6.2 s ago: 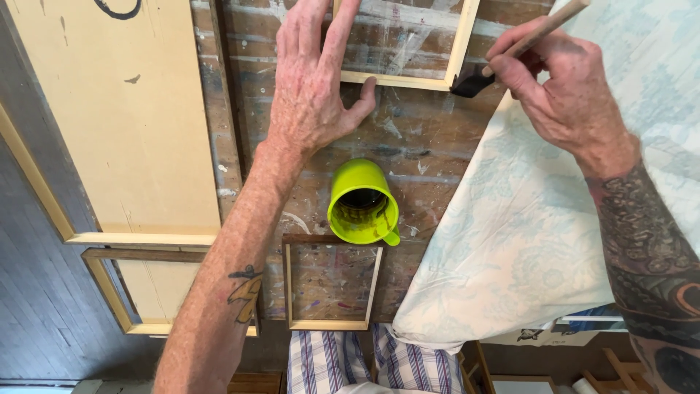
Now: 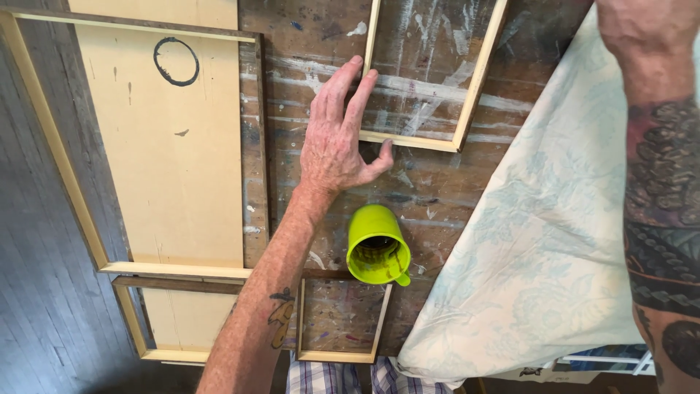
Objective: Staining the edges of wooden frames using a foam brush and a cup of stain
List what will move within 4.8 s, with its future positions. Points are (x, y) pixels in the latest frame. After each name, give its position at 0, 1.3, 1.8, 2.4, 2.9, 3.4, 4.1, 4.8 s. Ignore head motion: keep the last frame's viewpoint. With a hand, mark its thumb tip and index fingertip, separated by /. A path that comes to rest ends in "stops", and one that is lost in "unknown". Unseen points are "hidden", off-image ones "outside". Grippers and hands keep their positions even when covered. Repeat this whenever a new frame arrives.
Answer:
black foam brush with wooden handle: hidden hidden (468, 2) (409, 115) (408, 120) (390, 157) (407, 88) (389, 172)
left hand: (388, 139)/(372, 76) (357, 117)/(337, 71) (322, 150)/(305, 100) (287, 350)/(291, 327) (295, 353)/(302, 336) (299, 355)/(305, 337) (303, 358)/(309, 341) (304, 363)/(308, 347)

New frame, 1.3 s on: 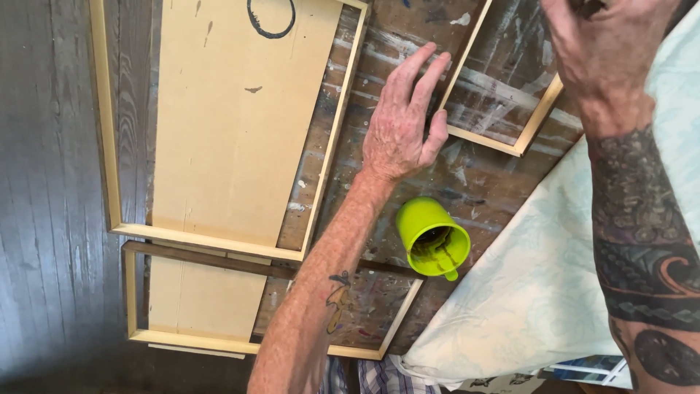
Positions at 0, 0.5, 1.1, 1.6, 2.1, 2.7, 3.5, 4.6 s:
black foam brush with wooden handle: hidden (572, 20) (497, 115) (494, 120) (471, 153) (508, 88) (465, 168) (505, 149)
left hand: (443, 109)/(442, 59) (431, 132)/(431, 79) (339, 336)/(343, 313) (339, 340)/(345, 323) (340, 343)/(345, 326) (342, 347)/(347, 330) (343, 352)/(346, 336) (348, 354)/(352, 337)

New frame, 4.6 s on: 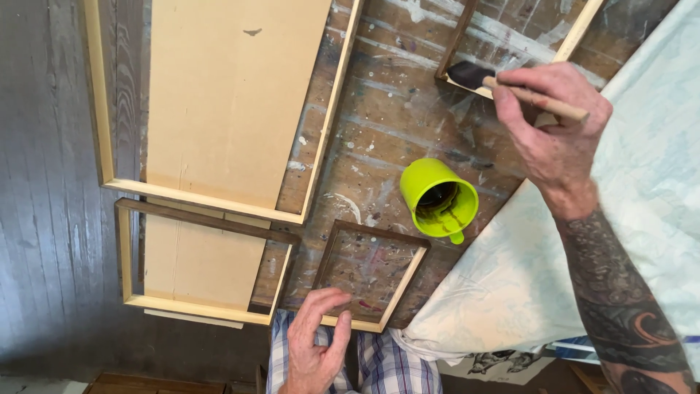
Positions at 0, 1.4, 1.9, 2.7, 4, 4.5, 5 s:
black foam brush with wooden handle: (516, 92) (504, 106) (528, 118) (589, 148) (606, 148) (529, 230) (437, 210)
left hand: (346, 315)/(350, 299) (349, 316)/(353, 301) (358, 315)/(362, 301) (367, 314)/(370, 299) (374, 315)/(376, 300) (360, 328)/(363, 313) (312, 359)/(317, 343)
right hand: (499, 81)/(504, 76) (493, 102)/(495, 95) (515, 113)/(521, 104) (576, 142)/(579, 136) (596, 143)/(600, 136) (539, 243)/(545, 230) (431, 238)/(453, 238)

